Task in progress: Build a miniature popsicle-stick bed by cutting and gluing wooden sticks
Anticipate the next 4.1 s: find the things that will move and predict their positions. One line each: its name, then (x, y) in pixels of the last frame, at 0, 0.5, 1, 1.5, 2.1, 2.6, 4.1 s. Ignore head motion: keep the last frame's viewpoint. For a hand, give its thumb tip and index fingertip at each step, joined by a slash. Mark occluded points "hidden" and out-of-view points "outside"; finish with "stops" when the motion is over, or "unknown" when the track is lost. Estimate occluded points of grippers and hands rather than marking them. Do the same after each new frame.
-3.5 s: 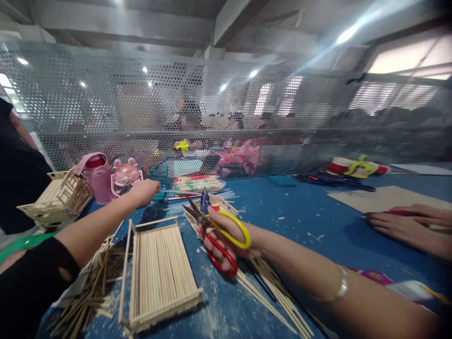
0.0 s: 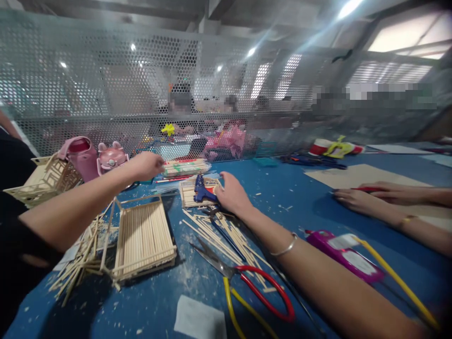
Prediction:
miniature stick bed with slatted base: (143, 235) (143, 235) (143, 235) (143, 235) (143, 235) (143, 235) (156, 228)
left hand: (163, 171)/(164, 168) (90, 222)/(89, 211) (98, 235)/(100, 226) (105, 237)/(108, 227) (122, 248)/(122, 235) (126, 259)/(123, 238) (70, 242)/(71, 236)
right hand: (217, 188)/(218, 176) (217, 191)/(219, 181) (169, 186)/(171, 185) (161, 182)/(158, 183) (191, 232)/(186, 231) (216, 246)/(216, 245) (205, 241)/(190, 221)

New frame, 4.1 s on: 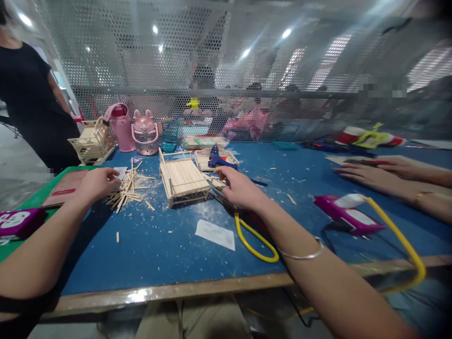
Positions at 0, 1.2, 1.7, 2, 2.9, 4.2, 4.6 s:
scissors with red and yellow handles: (237, 211) (238, 211) (237, 223) (245, 209) stops
miniature stick bed with slatted base: (184, 177) (176, 172) (177, 172) (177, 172) (181, 175) stops
long thin wooden stick: hidden hidden hidden hidden hidden (138, 139) (243, 163)
left hand: (120, 178)/(119, 177) (163, 187)/(161, 192) (161, 184)/(161, 183) (162, 182)/(161, 182) (128, 170)/(126, 172) (166, 155)/(163, 158) (131, 191)/(124, 187)
right hand: (226, 188)/(213, 174) (246, 231)/(238, 213) (246, 234)/(239, 220) (251, 218)/(247, 213) (208, 194)/(200, 177) (188, 180)/(184, 160) (257, 189)/(255, 193)

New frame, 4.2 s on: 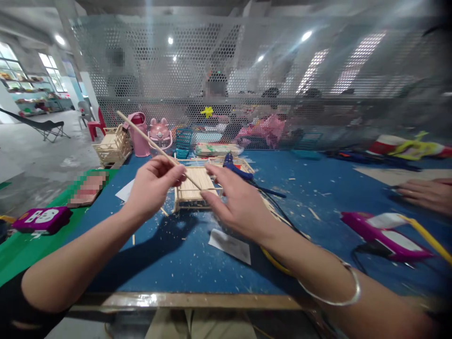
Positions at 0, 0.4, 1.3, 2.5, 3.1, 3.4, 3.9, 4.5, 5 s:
long thin wooden stick: (160, 151) (261, 175) (187, 218) (220, 195) (201, 199) (200, 200) (200, 198) stops
left hand: (185, 166)/(181, 168) (148, 197)/(141, 193) (159, 224)/(165, 225) (160, 190)/(153, 199) (180, 208)/(180, 201) (184, 204)/(178, 206) (184, 199)/(179, 205) (181, 204)/(176, 204) (179, 203)/(175, 203)
right hand: (205, 191)/(201, 171) (275, 203)/(273, 207) (211, 227)/(201, 215) (233, 196)/(244, 205) (224, 201)/(228, 203) (221, 201)/(226, 203) (222, 200)/(219, 196) (219, 199)/(217, 203) (219, 197)/(218, 195)

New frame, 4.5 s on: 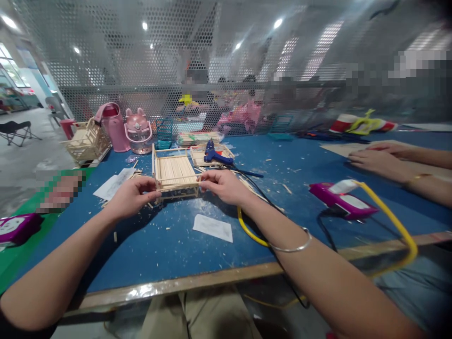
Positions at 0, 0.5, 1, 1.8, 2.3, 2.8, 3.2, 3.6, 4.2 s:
long thin wooden stick: (179, 186) (178, 183) (178, 185) (178, 184) (179, 178) (177, 173) (180, 172) (180, 173) (199, 138)
left hand: (162, 193)/(158, 194) (159, 192)/(156, 193) (161, 190)/(159, 192) (160, 188)/(159, 191) (161, 184)/(158, 187) (157, 175)/(160, 170) (162, 172)/(164, 172) (162, 173)/(162, 173) (158, 169)/(153, 165)
right hand: (200, 183)/(198, 188) (199, 181)/(199, 180) (198, 182)/(198, 184) (198, 181)/(196, 185) (200, 174)/(199, 178) (199, 172)/(199, 175) (200, 169)/(200, 172) (202, 170)/(202, 171) (209, 153)/(212, 155)

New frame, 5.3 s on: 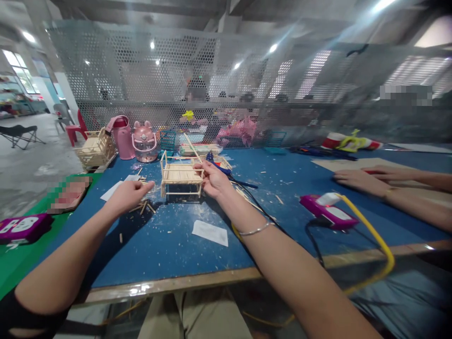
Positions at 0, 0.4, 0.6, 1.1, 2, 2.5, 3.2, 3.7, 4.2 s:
long thin wooden stick: (194, 151) (191, 153) (191, 153) (185, 171) (178, 178) stops
left hand: (155, 183)/(142, 199) (142, 179)/(137, 169) (170, 192)/(170, 179) (165, 183)/(167, 179) (164, 182)/(166, 177) stops
right hand: (201, 162)/(202, 163) (199, 163)/(201, 165) (199, 164)/(201, 165) (208, 167)/(209, 169) (202, 175)/(202, 178) (200, 174)/(201, 179) (198, 175)/(196, 179) (196, 175)/(194, 178) (194, 176)/(192, 180)

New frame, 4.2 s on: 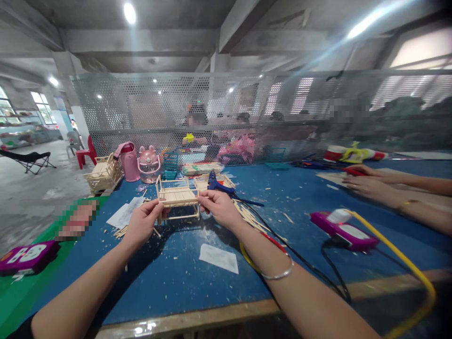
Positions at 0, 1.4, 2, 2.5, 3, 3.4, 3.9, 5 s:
long thin wooden stick: (179, 201) (179, 200) (180, 200) (179, 200) (179, 203) (186, 208) (195, 216) (196, 231)
left hand: (166, 203)/(168, 202) (165, 203)/(169, 203) (166, 204)/(169, 205) (163, 201)/(168, 204) (166, 207)/(170, 209) (165, 214)/(154, 201) (200, 216)/(197, 232) (194, 233)/(193, 246)
right hand: (197, 197)/(195, 201) (197, 199)/(196, 202) (197, 199)/(196, 203) (197, 198)/(196, 202) (196, 202)/(197, 207) (203, 202)/(208, 203) (194, 216)/(196, 220) (233, 213)/(235, 216)

